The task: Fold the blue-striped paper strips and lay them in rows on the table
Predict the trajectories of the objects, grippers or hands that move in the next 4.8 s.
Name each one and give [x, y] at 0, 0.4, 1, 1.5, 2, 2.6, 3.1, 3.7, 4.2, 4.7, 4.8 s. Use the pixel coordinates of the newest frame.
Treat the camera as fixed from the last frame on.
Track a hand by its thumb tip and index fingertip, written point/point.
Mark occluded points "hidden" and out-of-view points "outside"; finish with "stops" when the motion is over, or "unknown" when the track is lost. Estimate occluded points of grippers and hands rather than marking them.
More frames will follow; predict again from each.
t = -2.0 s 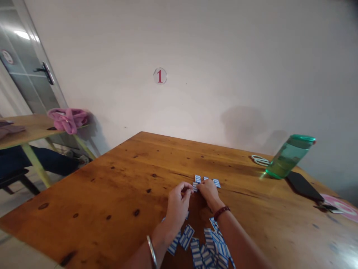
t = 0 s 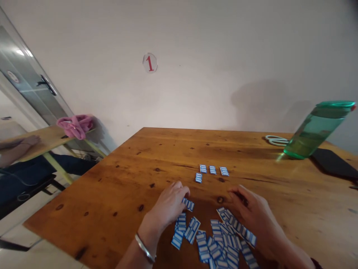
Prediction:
blue-striped paper strip: [189, 204] [191, 205] [189, 205] [206, 205] [218, 200] [222, 196] [222, 197] [225, 199] [219, 205] [223, 194] [223, 194]
blue-striped paper strip: hidden hidden hidden hidden hidden [173, 211] [176, 211] [185, 203] [212, 201] [220, 198] [220, 198]
left hand: [181, 204]/[189, 201] [182, 203]/[189, 204] [182, 204]/[188, 204] [199, 208]/[213, 193] [198, 189]/[203, 182] [168, 218]/[169, 216] [166, 217]/[172, 216] [182, 208]/[183, 204] [212, 203]/[220, 202] [221, 198]/[217, 201] [223, 201]/[216, 201]
right hand: [231, 194]/[228, 197] [222, 199]/[219, 204] [223, 199]/[219, 204] [218, 200]/[214, 205] [219, 202]/[219, 209] [222, 196]/[220, 200] [223, 196]/[221, 202] [224, 197]/[217, 187] [217, 203]/[221, 216] [220, 198]/[222, 212] [221, 196]/[222, 211]

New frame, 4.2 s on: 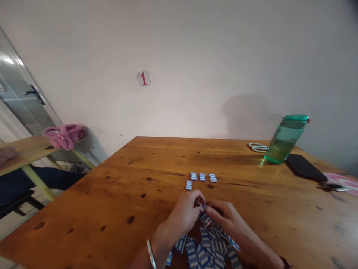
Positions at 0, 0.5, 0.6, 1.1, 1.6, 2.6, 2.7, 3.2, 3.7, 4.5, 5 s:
blue-striped paper strip: [205, 209] [210, 200] [210, 200] [208, 201] [209, 199] [212, 200] [213, 200] [213, 199] [214, 199] [210, 202] [210, 201]
blue-striped paper strip: [201, 207] [207, 203] [208, 203] [206, 203] [207, 201] [202, 206] [206, 217] [195, 205] [192, 198] [202, 199] [200, 200]
left hand: [200, 209]/[208, 208] [208, 203]/[205, 207] [209, 206]/[204, 206] [205, 201]/[204, 210] [209, 206]/[206, 207] [206, 199]/[203, 203] [213, 211]/[208, 203] [197, 206]/[195, 195] [195, 194]/[197, 196] [205, 202]/[206, 200] [202, 200]/[201, 201]
right hand: [205, 208]/[209, 221] [207, 203]/[209, 217] [207, 201]/[209, 216] [207, 203]/[213, 214] [208, 203]/[209, 212] [209, 202]/[208, 215] [209, 202]/[212, 214] [211, 199]/[211, 209] [211, 199]/[211, 208] [208, 201]/[208, 207] [210, 201]/[211, 209]

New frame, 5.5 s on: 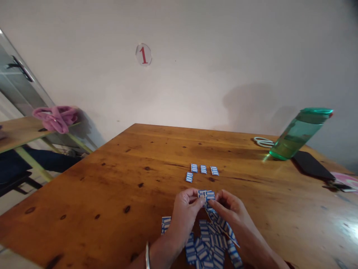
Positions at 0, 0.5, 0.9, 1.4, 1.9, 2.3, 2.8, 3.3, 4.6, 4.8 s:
blue-striped paper strip: [210, 197] [210, 198] [210, 199] [210, 200] [209, 200] [209, 200] [178, 176] stops
blue-striped paper strip: hidden hidden hidden hidden hidden hidden [168, 228] hidden [181, 224] [185, 222]
left hand: [208, 199]/[208, 200] [210, 201]/[209, 203] [210, 199]/[211, 204] [212, 199]/[215, 206] [213, 202]/[215, 211] [213, 201]/[212, 203] [179, 175]/[174, 175] stops
right hand: [209, 198]/[215, 206] [210, 197]/[215, 204] [212, 196]/[215, 202] [210, 197]/[215, 204] [209, 199]/[213, 204] [209, 199]/[215, 207] [203, 221]/[183, 211] [182, 249]/[170, 224] [189, 217]/[179, 219] [189, 219]/[177, 217]

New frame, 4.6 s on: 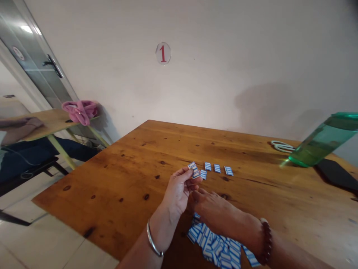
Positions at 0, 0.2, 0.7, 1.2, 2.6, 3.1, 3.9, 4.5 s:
blue-striped paper strip: [194, 170] [194, 170] [195, 171] [211, 189] [213, 194] [224, 200] [223, 195] [222, 194]
blue-striped paper strip: [196, 216] [200, 214] [209, 210] [211, 207] [215, 216] stops
left hand: [193, 171]/[192, 170] [194, 170]/[192, 170] [194, 171]/[192, 171] [212, 189]/[211, 189] [217, 192]/[215, 195] [227, 198]/[218, 196] [224, 194]/[223, 196] [223, 195]/[222, 199]
right hand: [204, 211]/[193, 211] [204, 212]/[191, 209] [210, 209]/[215, 217] [213, 204]/[218, 217] [228, 191]/[228, 195] [224, 193]/[227, 197] [224, 193]/[228, 203] [226, 190]/[230, 201]

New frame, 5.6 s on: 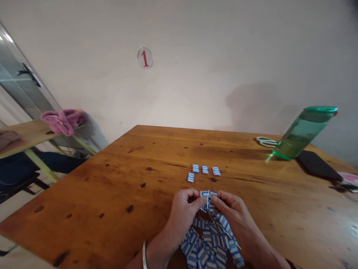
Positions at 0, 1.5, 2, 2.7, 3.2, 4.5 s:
left hand: [208, 198]/[205, 205] [207, 199]/[206, 203] [203, 196]/[199, 181] [207, 197]/[206, 200] [210, 198]/[209, 200] [214, 199]/[214, 203]
right hand: [209, 197]/[210, 204] [209, 197]/[209, 202] [213, 193]/[210, 197] [212, 194]/[211, 201] [212, 194]/[210, 199] [213, 194]/[215, 203]

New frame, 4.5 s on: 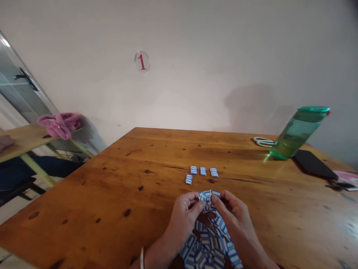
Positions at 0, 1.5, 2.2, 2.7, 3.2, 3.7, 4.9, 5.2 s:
blue-striped paper strip: [204, 200] [205, 199] [205, 200] [204, 207] [202, 206] [186, 186] [178, 184] [179, 183]
blue-striped paper strip: [214, 197] [207, 198] [206, 198] hidden hidden hidden hidden hidden
left hand: [211, 201]/[212, 205] [213, 202]/[215, 204] [211, 200]/[213, 206] [210, 202]/[210, 204] [210, 200]/[212, 203] [190, 185]/[190, 185] [181, 181]/[184, 181] [181, 181]/[184, 181]
right hand: [210, 195]/[213, 205] [205, 200]/[201, 192] [207, 197]/[199, 187] [205, 214]/[197, 193] [204, 213]/[196, 192] [216, 200]/[208, 189] [204, 238]/[173, 225] [213, 215]/[200, 209]

